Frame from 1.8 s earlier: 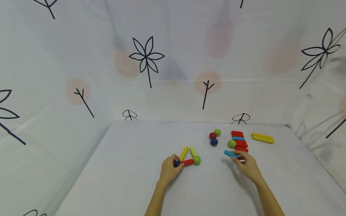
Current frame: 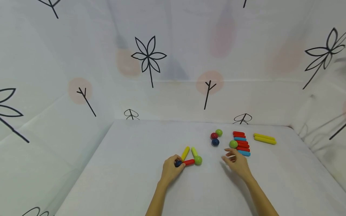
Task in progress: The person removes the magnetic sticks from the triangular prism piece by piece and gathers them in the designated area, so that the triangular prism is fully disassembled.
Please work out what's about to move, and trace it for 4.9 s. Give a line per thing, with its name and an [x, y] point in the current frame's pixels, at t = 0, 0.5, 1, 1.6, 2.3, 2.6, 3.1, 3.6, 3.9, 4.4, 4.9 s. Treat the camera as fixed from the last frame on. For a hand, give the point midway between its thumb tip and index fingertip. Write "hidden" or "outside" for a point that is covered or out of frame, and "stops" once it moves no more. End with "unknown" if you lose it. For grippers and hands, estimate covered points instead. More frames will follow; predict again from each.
short pale green magnetic stick: [195, 152] [199, 153] [200, 154] [204, 161] [210, 162] [212, 159] [241, 147] [266, 148] [266, 146] [256, 148] [248, 156]
green magnetic ball: [198, 160] [201, 162] [203, 162] [201, 167] [199, 161] stops
long yellow magnetic stick: [185, 154] [189, 154] [191, 154] [192, 156] [188, 153] stops
right hand: [230, 155] [206, 163] [204, 163] [209, 164] [214, 164] [216, 161] [247, 148] [274, 149] [275, 147] [265, 150] [256, 157]

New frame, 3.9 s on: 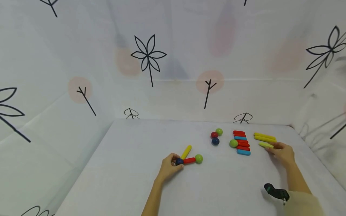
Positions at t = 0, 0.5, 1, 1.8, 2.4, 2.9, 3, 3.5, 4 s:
short pale green magnetic stick: [266, 145] [257, 148] [248, 155] stops
right hand: [276, 146] [266, 150] [256, 156] [256, 157] [253, 154] [215, 159] [211, 160] [203, 160] [202, 163]

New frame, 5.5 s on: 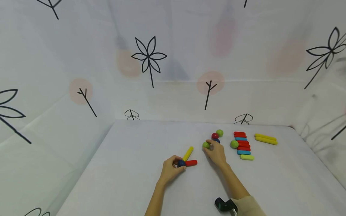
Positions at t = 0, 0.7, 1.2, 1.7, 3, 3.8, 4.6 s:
short red magnetic stick: [191, 163] [191, 163] [191, 163] [191, 163] [202, 164] [246, 166] [246, 161]
right hand: [210, 145] [213, 144] [214, 144] [204, 156] [207, 166] [251, 167] [256, 163]

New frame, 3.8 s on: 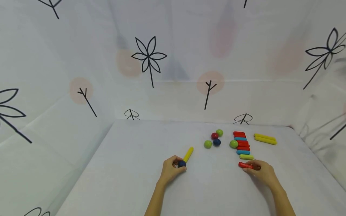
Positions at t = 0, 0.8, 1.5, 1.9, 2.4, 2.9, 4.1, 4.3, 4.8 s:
long yellow magnetic stick: [188, 154] [188, 154] [189, 154] [188, 155] [191, 157] [195, 159] [217, 162] [238, 158] [272, 158]
dark blue magnetic ball: [182, 164] [181, 164] [182, 165] [182, 165] [183, 166] [183, 166] [184, 164] [190, 162] [198, 153]
left hand: [189, 165] [189, 165] [190, 166] [190, 166] [191, 167] [191, 166] [192, 166] [197, 163] [205, 154]
right hand: [251, 167] [255, 163] [247, 160] [223, 157] [202, 156] [200, 158] [223, 163] [244, 159] [280, 159]

